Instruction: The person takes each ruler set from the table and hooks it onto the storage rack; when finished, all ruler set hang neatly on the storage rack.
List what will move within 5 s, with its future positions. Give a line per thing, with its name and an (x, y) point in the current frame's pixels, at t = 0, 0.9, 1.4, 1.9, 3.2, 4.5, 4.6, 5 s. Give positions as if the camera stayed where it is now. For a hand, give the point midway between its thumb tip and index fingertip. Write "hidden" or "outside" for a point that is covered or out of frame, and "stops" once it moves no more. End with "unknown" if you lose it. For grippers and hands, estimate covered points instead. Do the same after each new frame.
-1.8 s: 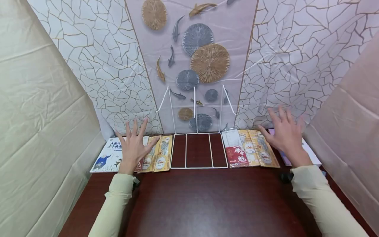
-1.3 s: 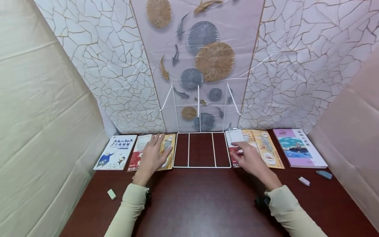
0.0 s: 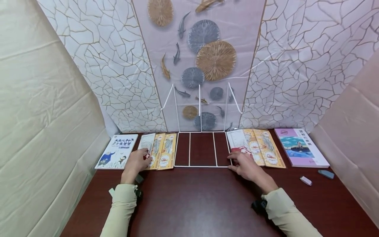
red and white ruler set: (144, 150) (150, 152) (150, 148) (150, 135) (161, 136) (169, 121) (169, 121) (168, 118)
left hand: (154, 152) (154, 152) (147, 144) (148, 135) (161, 138) (168, 122) (168, 122) (165, 127)

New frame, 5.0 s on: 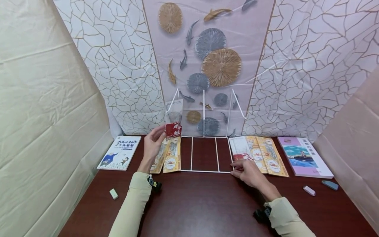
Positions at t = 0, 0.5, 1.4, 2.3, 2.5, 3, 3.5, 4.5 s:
yellow cartoon ruler set: (159, 157) (158, 156) (157, 155) (158, 139) (157, 136) (163, 137) (167, 137) (170, 136)
left hand: (169, 130) (162, 149) (161, 148) (159, 136) (157, 134) (162, 135) (164, 136) (169, 134)

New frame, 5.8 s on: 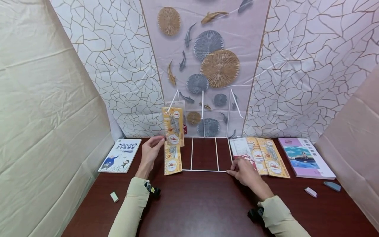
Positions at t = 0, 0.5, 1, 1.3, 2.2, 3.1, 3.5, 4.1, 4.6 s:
yellow cartoon ruler set: (173, 159) (173, 158) (170, 156) (166, 156) (147, 138) (167, 132) (192, 140) (200, 146) (199, 143)
left hand: (168, 138) (175, 153) (173, 157) (167, 157) (148, 142) (168, 137) (189, 145) (197, 150) (196, 147)

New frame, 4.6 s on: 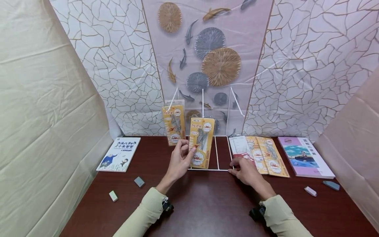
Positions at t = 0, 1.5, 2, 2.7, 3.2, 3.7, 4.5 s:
yellow cartoon ruler set: (201, 143) (204, 120) stops
red and white ruler set: (241, 153) (241, 153) (241, 153) (241, 155) (243, 155) (242, 155) (236, 146)
left hand: (197, 146) (201, 137) (193, 155) (183, 159) stops
right hand: (232, 167) (233, 167) (233, 167) (243, 154) (250, 154) (249, 154) (241, 151)

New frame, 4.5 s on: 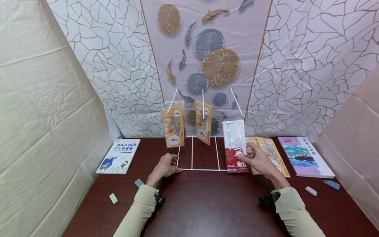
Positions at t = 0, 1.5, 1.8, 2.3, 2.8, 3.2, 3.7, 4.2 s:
red and white ruler set: (236, 146) (206, 142) (206, 137) (204, 131) (205, 129) stops
right hand: (242, 151) (213, 150) (212, 144) (209, 135) (214, 139) (227, 146) (262, 145) (268, 153)

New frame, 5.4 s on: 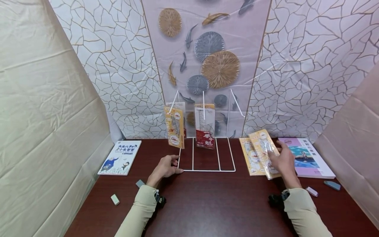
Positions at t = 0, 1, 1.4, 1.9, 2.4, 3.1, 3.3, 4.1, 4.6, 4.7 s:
yellow cartoon ruler set: (266, 154) (243, 145) (244, 154) (250, 157) (257, 157) (260, 156) (259, 157) (254, 156) (255, 153) (256, 153)
right hand: (275, 144) (251, 144) (251, 147) (256, 147) (261, 143) (263, 141) (262, 141) (259, 144) (262, 147) (263, 148)

